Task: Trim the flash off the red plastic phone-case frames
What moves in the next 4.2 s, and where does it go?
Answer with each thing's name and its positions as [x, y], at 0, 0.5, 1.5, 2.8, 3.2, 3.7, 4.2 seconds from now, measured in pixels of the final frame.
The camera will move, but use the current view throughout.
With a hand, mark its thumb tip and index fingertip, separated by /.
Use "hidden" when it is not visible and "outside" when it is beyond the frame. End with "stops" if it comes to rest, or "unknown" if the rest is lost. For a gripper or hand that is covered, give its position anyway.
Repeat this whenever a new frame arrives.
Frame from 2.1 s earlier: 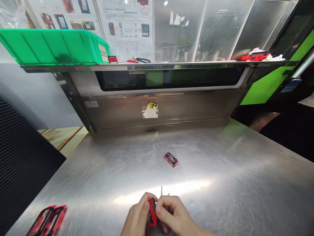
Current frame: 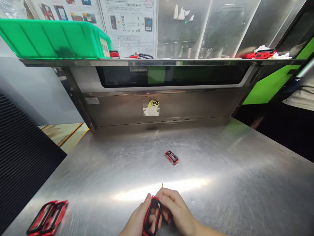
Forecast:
red and black plastic phone-case frame: [153, 216] [153, 217] [154, 219] [150, 215] [146, 219] [143, 205] [145, 208]
small yellow-handled flush cutters: [162, 187] [162, 187] [162, 187] [162, 187] [162, 187] [162, 187] [163, 202]
left hand: [151, 192]/[161, 224] [154, 194]/[159, 227] [154, 195]/[155, 229] [153, 192]/[162, 214] [149, 194]/[154, 226] [143, 185]/[153, 209] [147, 187]/[157, 210]
right hand: [157, 193]/[156, 210] [155, 201]/[157, 211] [156, 203]/[158, 213] [160, 191]/[159, 209] [153, 199]/[150, 208] [166, 202]/[154, 194] [169, 207]/[163, 205]

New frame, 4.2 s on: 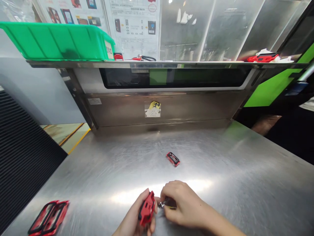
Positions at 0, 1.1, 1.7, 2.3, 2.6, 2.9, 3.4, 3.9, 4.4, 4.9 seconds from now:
red and black plastic phone-case frame: [147, 209] [144, 206] [146, 207] [146, 208] [146, 208] [145, 208] [145, 210] [150, 223] [148, 220] [148, 220]
small yellow-handled flush cutters: [165, 203] [160, 196] [153, 211] [151, 215] [152, 214] [157, 200] [159, 189] [156, 186] stops
left hand: [149, 188]/[158, 211] [143, 186]/[155, 210] [144, 188]/[151, 224] [144, 187]/[148, 222] [145, 188]/[146, 224] [142, 187]/[151, 218] [144, 189]/[154, 210] [154, 200]/[155, 231] [148, 202]/[153, 229] [148, 201]/[154, 228]
right hand: [170, 209]/[164, 207] [163, 205]/[158, 196] [151, 224]/[148, 215] [152, 220]/[148, 217] [153, 221]/[149, 218] [156, 204]/[154, 205] [158, 195]/[155, 187] [157, 204]/[152, 218] [157, 202]/[155, 221] [156, 204]/[154, 220]

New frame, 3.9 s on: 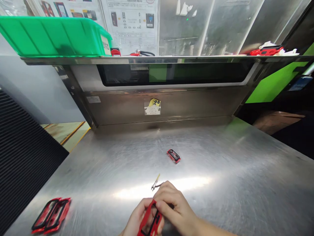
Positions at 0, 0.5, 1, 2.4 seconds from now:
left hand: [154, 197]/[155, 227] [148, 199]/[153, 225] stops

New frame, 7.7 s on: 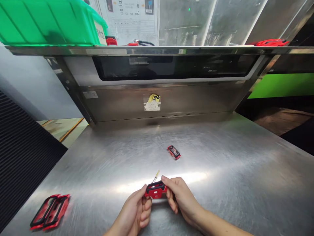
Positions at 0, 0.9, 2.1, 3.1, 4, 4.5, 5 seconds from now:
left hand: [149, 179]/[150, 197] [148, 182]/[150, 195] [145, 184]/[148, 197] [147, 187]/[148, 201] [147, 187]/[149, 200] [146, 184]/[148, 200] [146, 183]/[148, 199]
right hand: [161, 174]/[167, 198] [163, 173]/[165, 193] [163, 190]/[159, 195] [163, 190]/[164, 200] [162, 183]/[165, 199] [166, 179]/[165, 198] [163, 184]/[166, 199]

